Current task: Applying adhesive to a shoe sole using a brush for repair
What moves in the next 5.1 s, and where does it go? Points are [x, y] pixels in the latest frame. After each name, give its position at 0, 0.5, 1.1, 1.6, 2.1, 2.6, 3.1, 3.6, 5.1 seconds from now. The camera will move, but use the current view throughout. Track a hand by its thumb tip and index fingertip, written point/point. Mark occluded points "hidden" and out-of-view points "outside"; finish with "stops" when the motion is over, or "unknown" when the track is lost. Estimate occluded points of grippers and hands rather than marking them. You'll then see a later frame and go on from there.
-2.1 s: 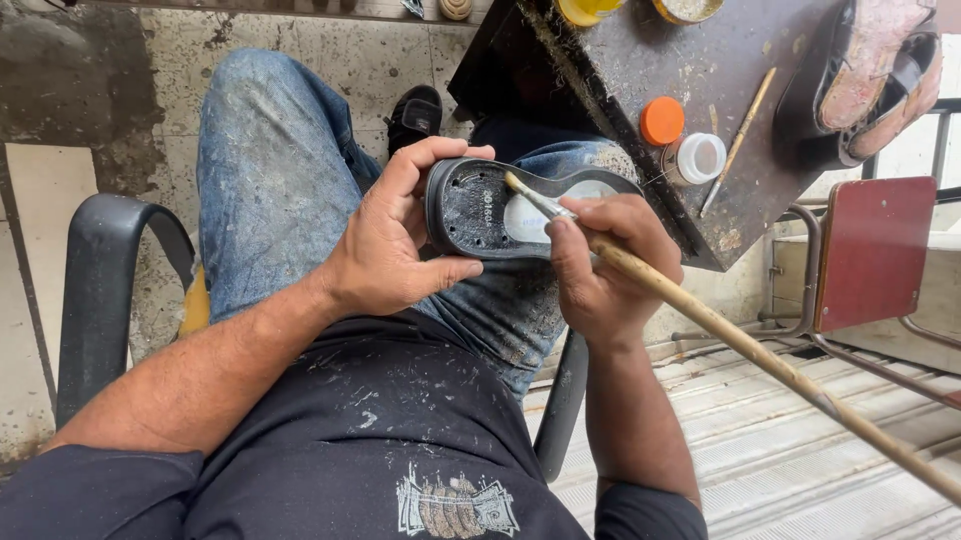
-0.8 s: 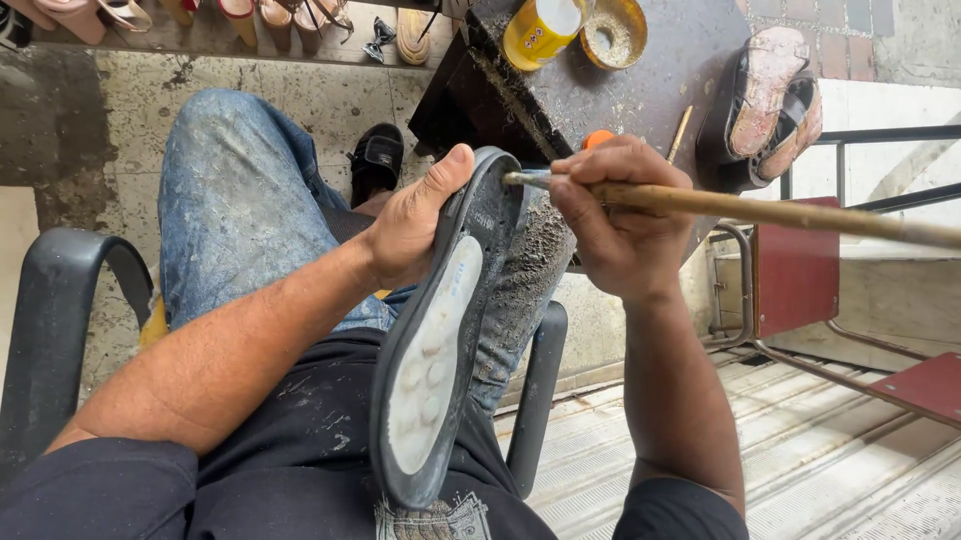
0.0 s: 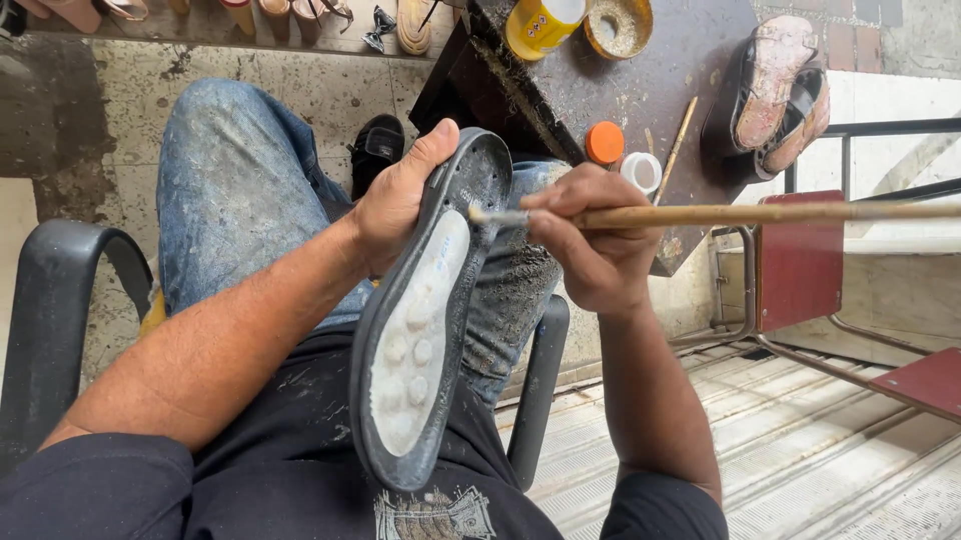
black shoe sole with white insert: [432, 288] [426, 297] [426, 293] [422, 311] [441, 311] [487, 269] [488, 263] [486, 264] [494, 267]
long wooden-handled brush: [736, 214] [721, 229] [689, 325] [714, 252] [828, 216] [804, 223] [740, 275] [737, 304] [732, 324]
left hand: [465, 132]/[491, 171] [468, 136]/[498, 170] [473, 133]/[500, 180] [465, 181]/[469, 231] [413, 284]/[484, 248] [484, 196]/[529, 201] [479, 205]/[526, 197] [472, 211]/[525, 198] [483, 202]/[528, 201]
right hand: [534, 213]/[557, 213] [543, 181]/[564, 184] [512, 197]/[520, 211] [533, 228]/[564, 213] [679, 184]/[688, 176] [692, 185]/[708, 183] [719, 237]/[688, 233] [586, 218]/[602, 218] [610, 229]/[621, 234]

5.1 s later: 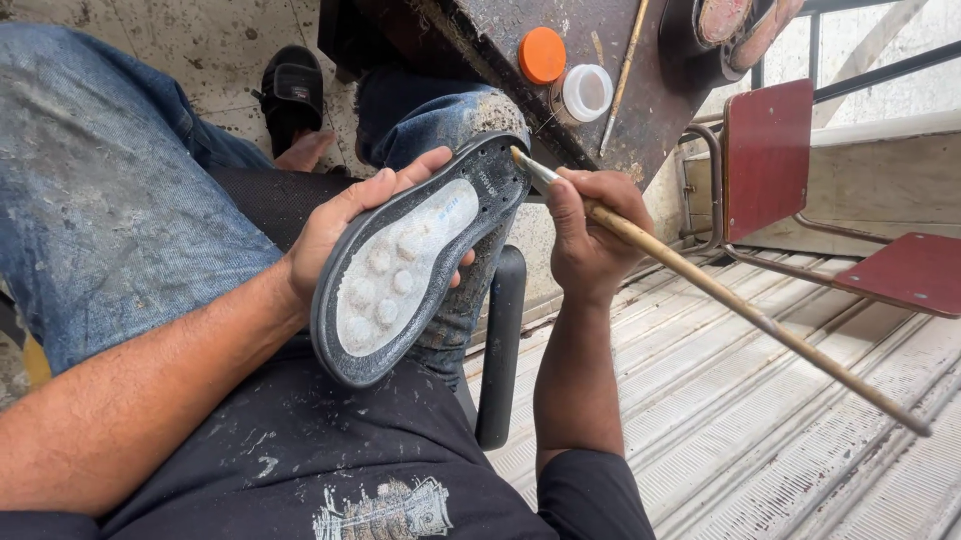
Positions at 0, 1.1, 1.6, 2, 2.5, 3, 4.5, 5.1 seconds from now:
black shoe sole with white insert: [423, 247] [423, 251] [447, 262] [444, 260] [417, 245] [421, 215] stops
long wooden-handled brush: [706, 282] [723, 286] [740, 258] [737, 283] [671, 263] [787, 114] [694, 288] [682, 280]
left hand: [393, 170]/[455, 157] [392, 180]/[451, 156] [433, 234]/[475, 183] [418, 221]/[459, 175] [387, 179]/[448, 159] [345, 150]/[448, 190] [336, 155]/[434, 170] [334, 154]/[428, 150]
right hand: [559, 180]/[572, 185] [543, 174]/[566, 181] [531, 213]/[544, 222] [559, 187]/[578, 199] [498, 199]/[513, 204] [624, 95]/[633, 83] [532, 166]/[542, 169] [546, 162]/[559, 172]

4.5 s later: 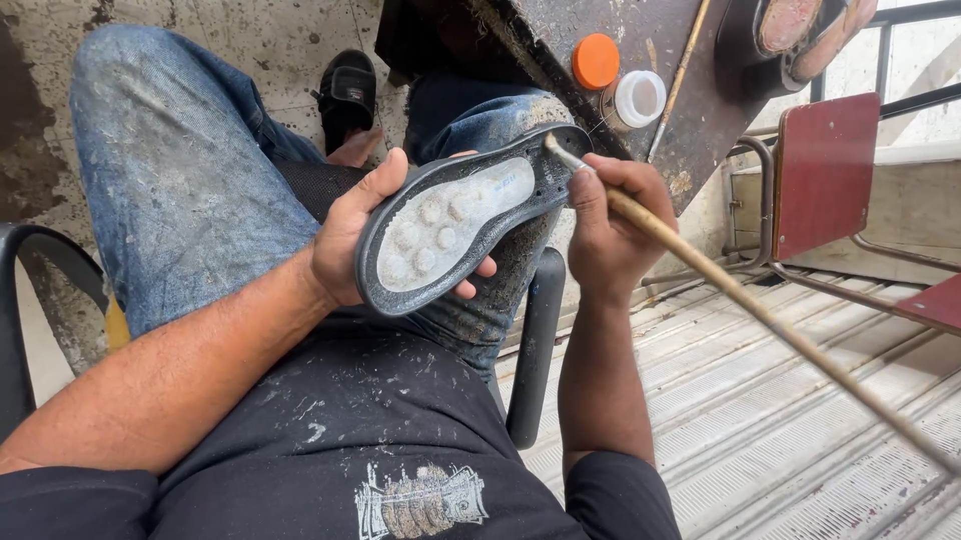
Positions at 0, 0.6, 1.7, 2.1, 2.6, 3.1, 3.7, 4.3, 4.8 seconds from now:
black shoe sole with white insert: [471, 207] [470, 208] [466, 202] [470, 210] [475, 217] [477, 215] [492, 229] [472, 206] [473, 202]
long wooden-handled brush: [743, 299] [730, 290] [722, 291] [746, 300] [783, 206] [767, 250] [776, 310] [695, 294] [885, 123]
left hand: [397, 151]/[486, 169] [396, 150]/[482, 150] [387, 139]/[488, 178] [391, 157]/[472, 160] [406, 182]/[472, 168] [402, 181]/[470, 167] [438, 215]/[491, 182] [396, 159]/[472, 167] [370, 159]/[481, 191]
right hand: [583, 169]/[593, 173] [597, 166]/[608, 176] [572, 182]/[591, 184] [612, 165]/[622, 174] [605, 169]/[618, 179] [559, 215]/[570, 216] [579, 216]/[589, 227] [579, 180]/[579, 187] [687, 97]/[703, 90]

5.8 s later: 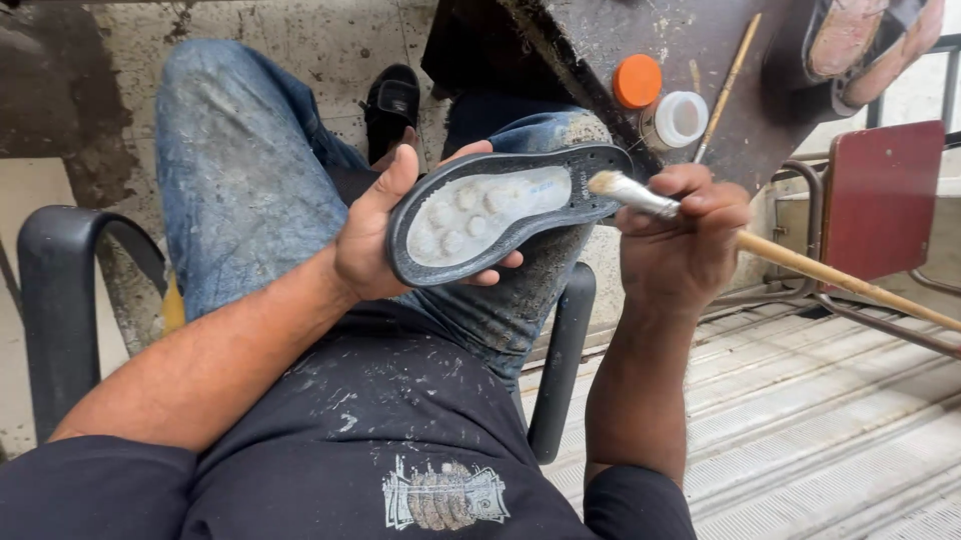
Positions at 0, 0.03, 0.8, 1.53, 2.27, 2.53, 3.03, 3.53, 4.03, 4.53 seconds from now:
long wooden-handled brush: [788, 260] [762, 258] [697, 318] [635, 361] [668, 338] [697, 343] [686, 342] [647, 328] [602, 376] [787, 324]
left hand: [403, 149]/[492, 150] [406, 148]/[494, 149] [420, 145]/[498, 147] [423, 150]/[492, 143] [412, 142]/[495, 149] [410, 143]/[492, 153] [415, 146]/[493, 154] [411, 144]/[496, 145] [426, 153]/[490, 143] [394, 140]/[481, 143]
right hand: [716, 211]/[696, 200] [677, 226]/[666, 211] [524, 207]/[540, 208] [463, 235]/[483, 239] [560, 192]/[576, 200] [608, 179]/[625, 188] [544, 199]/[556, 203] [522, 191]/[540, 194] [456, 255]/[473, 264] [602, 204]/[616, 213]

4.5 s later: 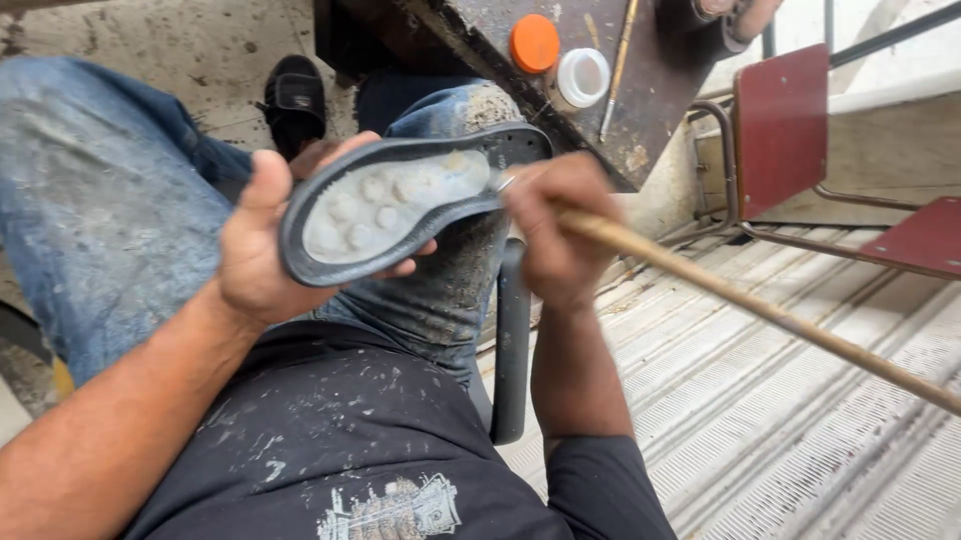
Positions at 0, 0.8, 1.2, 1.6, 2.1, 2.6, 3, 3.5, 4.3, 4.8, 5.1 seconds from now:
black shoe sole with white insert: [417, 195] [394, 158] [403, 158] [373, 163] [398, 218] [383, 300] [348, 299] [335, 295] [343, 279] [331, 287] [338, 288]
long wooden-handled brush: [706, 280] [791, 87] [750, 144] [572, 171] [629, 221] [666, 254] [673, 275] [662, 228] [657, 241] [652, 262] [660, 202]
left hand: [264, 156]/[370, 141] [358, 244]/[293, 90] [364, 234]/[302, 91] [367, 233]/[306, 84] [315, 230]/[334, 57] [273, 106]/[417, 150] [248, 66]/[402, 102] [295, 76]/[408, 106] [293, 72]/[371, 135] [288, 60]/[387, 126] [280, 30]/[401, 95]
right hand: [511, 187]/[527, 195] [646, 72]/[658, 62] [681, 70]/[675, 95] [384, 174]/[403, 147] [396, 156]/[421, 142] [393, 160]/[421, 146] [407, 123]/[424, 149] [388, 169]/[408, 176] [395, 152]/[411, 167] [404, 106]/[430, 105] [405, 112]/[434, 110]

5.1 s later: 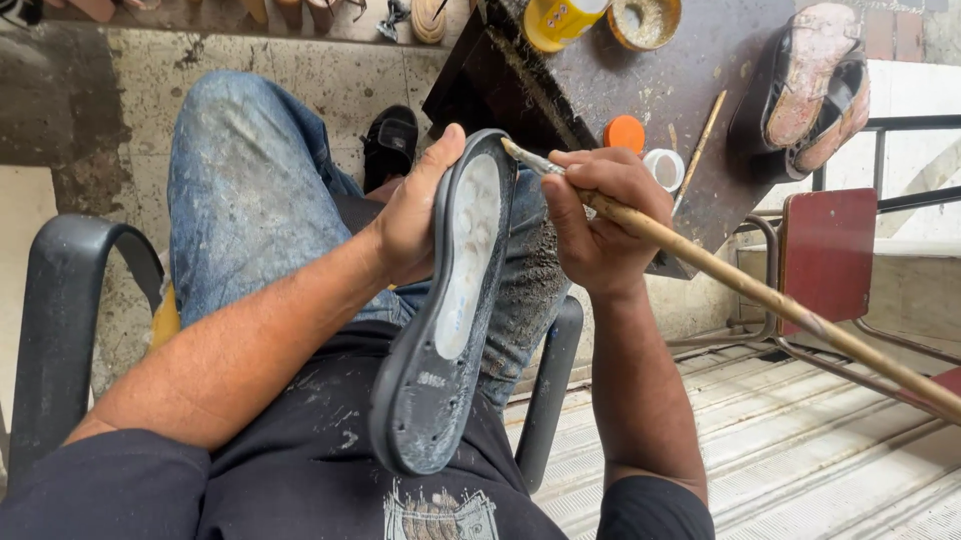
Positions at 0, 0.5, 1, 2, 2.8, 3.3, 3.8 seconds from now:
black shoe sole with white insert: [458, 293] [445, 294] [430, 295] [441, 293] [467, 303] [525, 273] [526, 274]
long wooden-handled brush: [736, 279] [729, 290] [712, 309] [721, 306] [874, 249] [847, 216] [795, 283]
left hand: [485, 102]/[545, 160] [479, 126]/[535, 188] [478, 146]/[541, 193] [447, 147]/[486, 184] [441, 288]/[491, 294] [505, 236]/[553, 249] [510, 262]/[552, 225]
right hand: [543, 172]/[564, 175] [547, 183]/[562, 190] [543, 175]/[559, 181] [539, 219]/[549, 232] [706, 191]/[713, 182] [718, 179]/[735, 175] [694, 243]/[684, 252]

